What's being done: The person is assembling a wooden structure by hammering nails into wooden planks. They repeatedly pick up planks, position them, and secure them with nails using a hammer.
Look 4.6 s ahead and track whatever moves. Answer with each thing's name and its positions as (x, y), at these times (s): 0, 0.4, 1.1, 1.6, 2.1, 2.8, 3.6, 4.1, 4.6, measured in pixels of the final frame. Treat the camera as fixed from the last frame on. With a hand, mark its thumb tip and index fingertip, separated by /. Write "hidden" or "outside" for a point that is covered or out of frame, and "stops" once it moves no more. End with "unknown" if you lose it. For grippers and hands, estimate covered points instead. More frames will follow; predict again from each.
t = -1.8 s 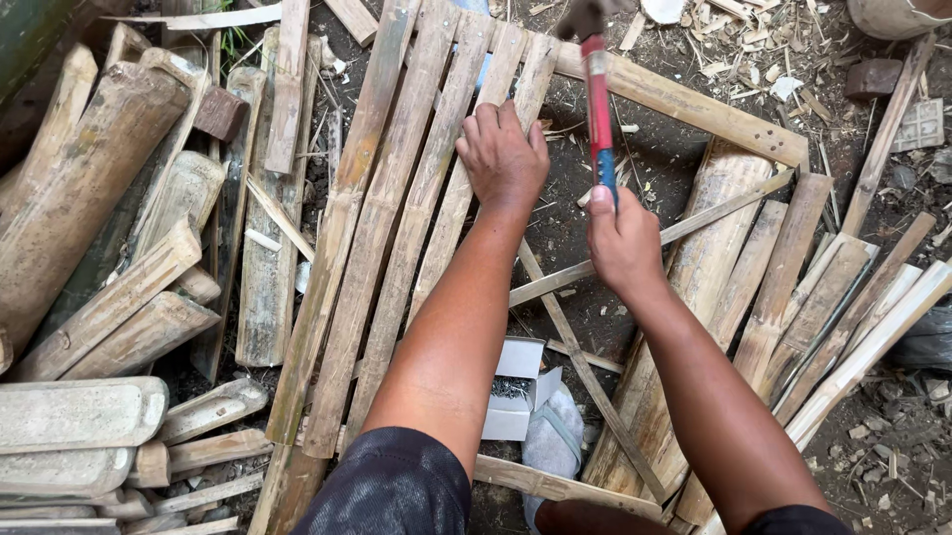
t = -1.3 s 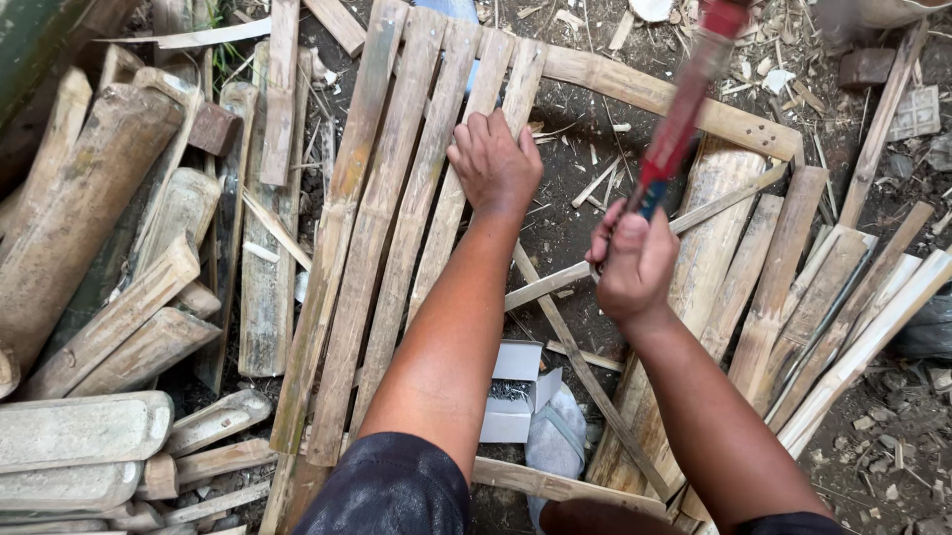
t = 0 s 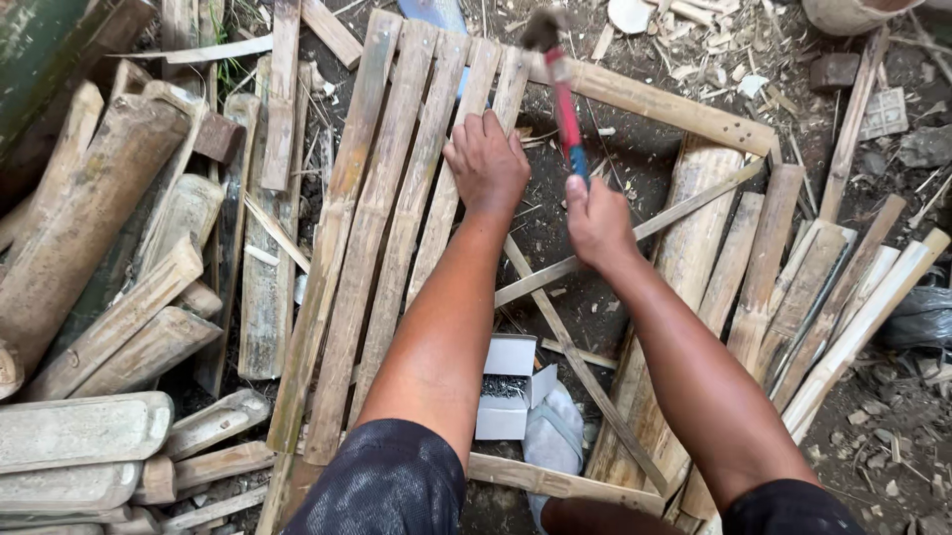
claw hammer with red and blue handle: (567, 116) (569, 115) (624, 360) (596, 384) (550, 433) (512, 466) (523, 444) (519, 482) (497, 452)
left hand: (514, 137)/(492, 125) (509, 161)/(493, 129) (555, 353)/(555, 352) (546, 360)/(541, 355) (444, 451)/(440, 442) (456, 442)/(436, 440) (463, 443)/(431, 436) (461, 446)/(429, 439) (462, 451)/(433, 443)
right hand: (568, 188)/(578, 217) (573, 174)/(571, 201) (627, 372)/(631, 385) (606, 396)/(617, 403) (579, 436)/(595, 433) (565, 456)/(577, 449) (558, 442)/(576, 442) (560, 478)/(558, 466) (542, 442)/(561, 435)

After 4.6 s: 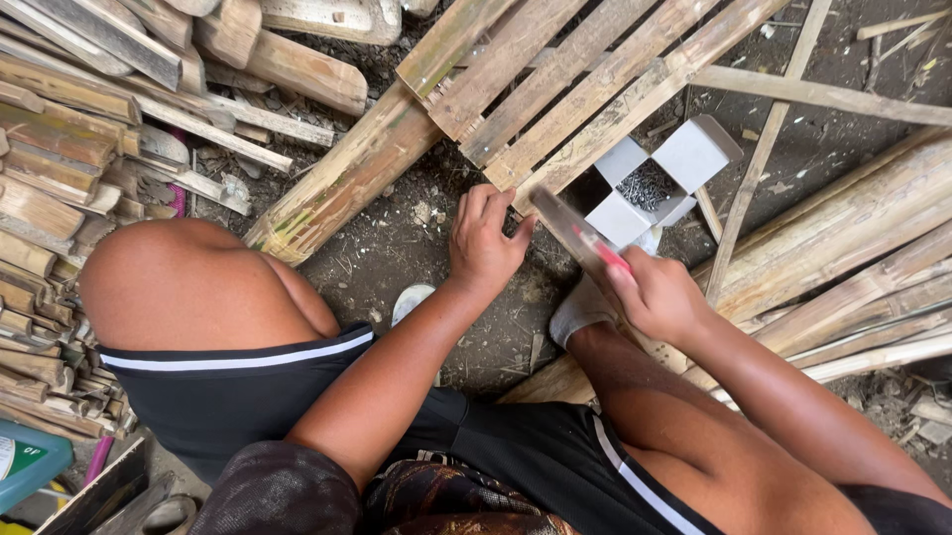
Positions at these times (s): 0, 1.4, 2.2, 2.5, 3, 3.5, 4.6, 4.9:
claw hammer with red and blue handle: (601, 250) (612, 291) (676, 41) (752, 87) stops
long brown bamboo slat: (872, 299) (872, 299) (872, 299) (872, 299) (872, 299) (883, 291) (768, 323) (813, 341)
long bamboo slat with white inner face: (909, 268) (909, 268) (909, 268) (909, 268) (909, 268) (950, 273) (869, 305) (869, 305)
left hand: (533, 222)/(511, 193) (522, 219)/(502, 187) (518, 212)/(508, 184) (604, 218)/(615, 202) (695, 327)/(709, 321) (683, 321)/(699, 317) (674, 316)/(690, 314) (695, 309)/(707, 305)
right hand: (618, 270)/(629, 276) (614, 280)/(622, 279) (583, 133)/(602, 72) (778, 230)/(789, 215) (738, 282)/(773, 301) (770, 300)/(823, 315) (762, 320)/(770, 330) (800, 356)/(805, 338)

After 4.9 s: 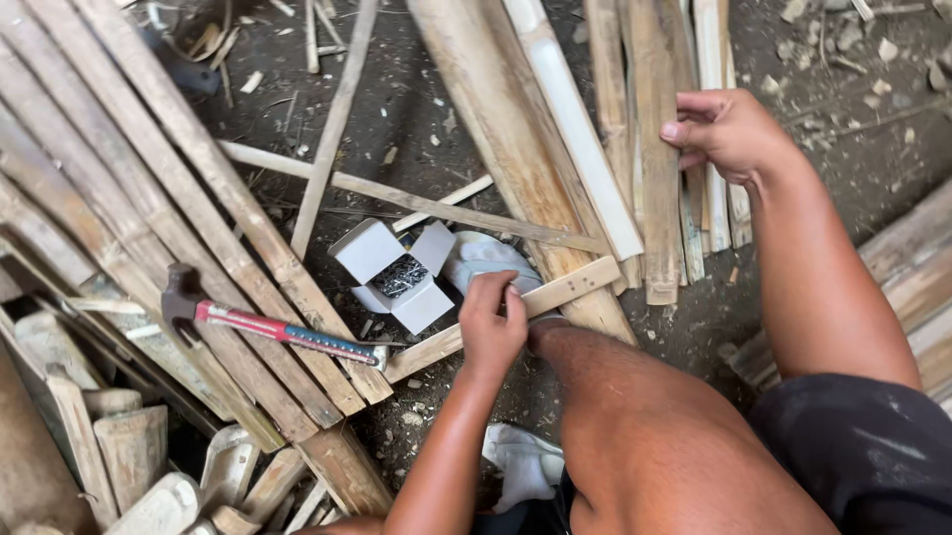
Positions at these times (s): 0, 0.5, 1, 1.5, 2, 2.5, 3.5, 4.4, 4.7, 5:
claw hammer with red and blue handle: (265, 327) (265, 327) (266, 300) (256, 309) (261, 310) (260, 307) (422, 195) (354, 277) (363, 302) (376, 337)
small white box of nails: (399, 276) (399, 276) (399, 276) (399, 276) (399, 276) (399, 276) (430, 231) (435, 378) (447, 408) (449, 362)
long brown bamboo slat: (653, 104) (480, 117) (388, 166) (351, 210) (358, 215) (347, 214) (374, 233) stops
left hand: (511, 286)/(513, 272) (436, 279)/(433, 265) (374, 327)/(328, 320) (360, 347)/(322, 340) (359, 341)/(324, 336) (364, 334)/(339, 331) (445, 250)/(441, 245) (396, 389)/(394, 359) (407, 424)/(409, 389) (419, 372)/(416, 360)
right hand: (662, 127)/(658, 99) (482, 65)/(475, 55) (389, 135)/(379, 127) (363, 205)/(374, 207) (354, 193)/(361, 197) (350, 195)/(358, 186) (449, 223)/(454, 200) (427, 283)/(424, 252) (433, 302)/(431, 280) (456, 317)/(436, 301)

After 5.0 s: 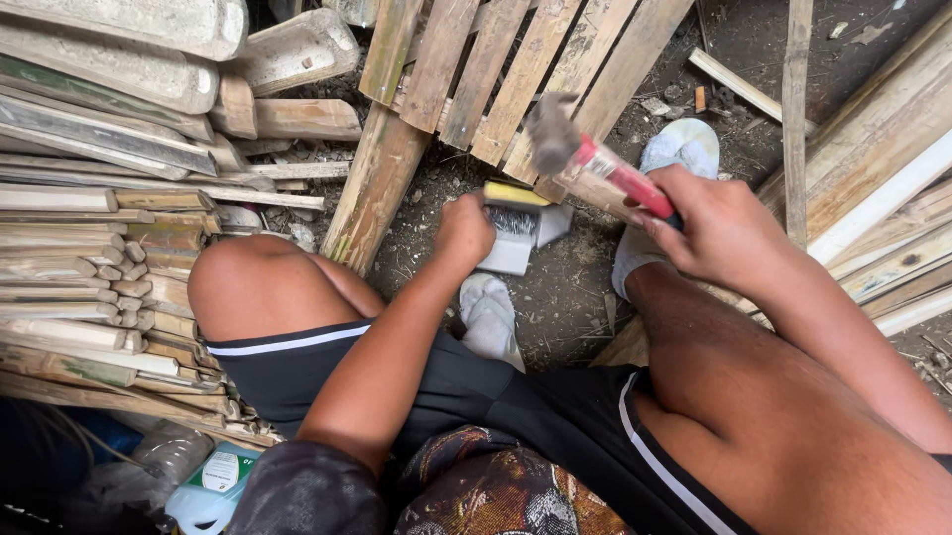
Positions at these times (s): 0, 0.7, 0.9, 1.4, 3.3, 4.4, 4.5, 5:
claw hammer with red and blue handle: (625, 178) (666, 142) (697, 133) (747, 98) hidden outside outside outside
small white box of nails: (510, 227) (499, 224) (488, 207) (492, 203) (495, 178) stops
long brown bamboo slat: (632, 59) (632, 59) (632, 59) (632, 59) outside outside outside outside
left hand: (481, 211)/(483, 196) (474, 207)/(476, 187) (462, 209)/(462, 212) (489, 213)/(489, 210) (560, 232)/(568, 214) (568, 161)/(574, 143) stops
right hand: (645, 223)/(646, 190) (659, 190)/(677, 170) (675, 181)/(695, 166) (721, 176)/(742, 127) outside outside outside outside

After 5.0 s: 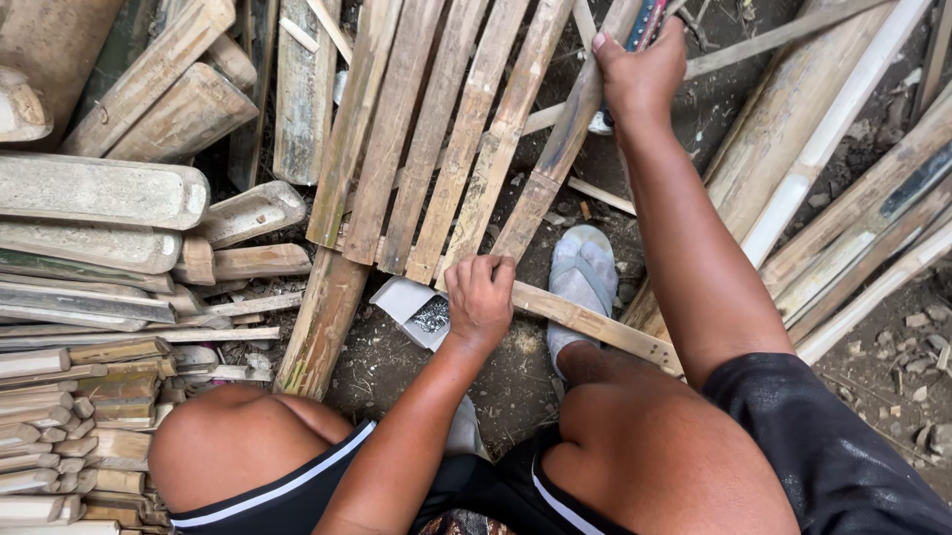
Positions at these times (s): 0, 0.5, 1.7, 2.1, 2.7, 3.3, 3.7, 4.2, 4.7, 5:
claw hammer with red and blue handle: (654, 12) (610, 24) (734, 143) (734, 143) (734, 143) (734, 143) (734, 143) (733, 164) outside outside
long brown bamboo slat: (582, 101) (559, 113) (542, 163) (574, 147) (570, 116) (566, 88) (562, 95) (569, 23) outside outside
left hand: (505, 271)/(507, 257) (497, 271)/(497, 259) (442, 255)/(441, 242) (408, 237)/(405, 224) (408, 236)/(404, 224) (408, 235)/(404, 223) (438, 203)/(434, 190) outside outside outside
right hand: (604, 41)/(639, 36) (579, 28)/(612, 21) (570, 136)/(530, 124) (618, 100)/(587, 85) unknown

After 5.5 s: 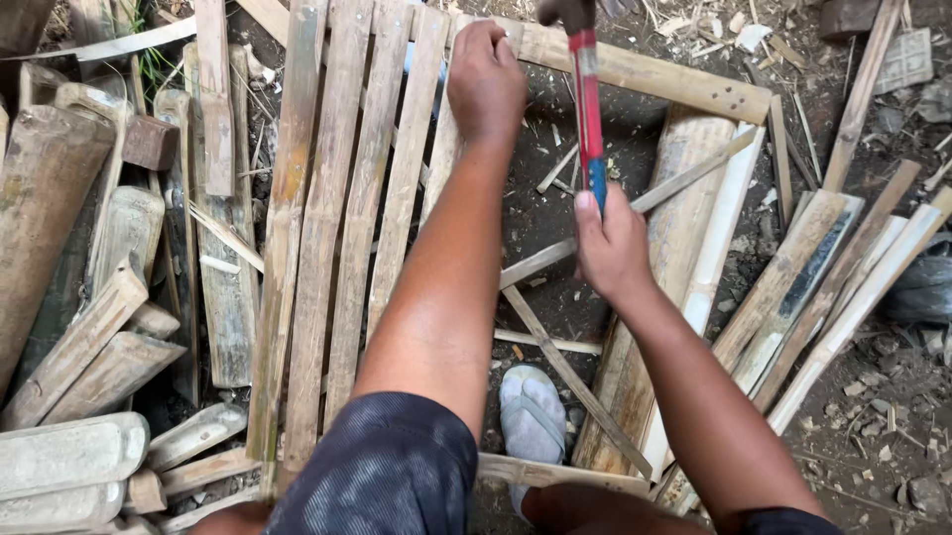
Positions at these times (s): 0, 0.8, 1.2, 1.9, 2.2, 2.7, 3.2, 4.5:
claw hammer with red and blue handle: (589, 116) (581, 173) (550, 104) (687, 181) (687, 94) (677, 132) (551, 80) (556, 394)
long brown bamboo slat: (513, 37) (496, 164) (494, 151) (491, 149) (490, 145) (490, 145) (485, 147) (495, 265)
left hand: (504, 38)/(501, 31) (520, 115)/(480, 107) (517, 112)/(478, 104) (515, 111)/(475, 103) (515, 113)/(474, 104) (510, 134)/(484, 95) (502, 145)/(481, 97) (445, 448)/(445, 444)
right hand: (580, 197)/(586, 213) (571, 236)/(575, 254) (553, 177)/(567, 188) (582, 204)/(579, 199) (604, 194)/(596, 186) (595, 170)/(592, 170) (557, 141)/(570, 156) (575, 408)/(590, 397)

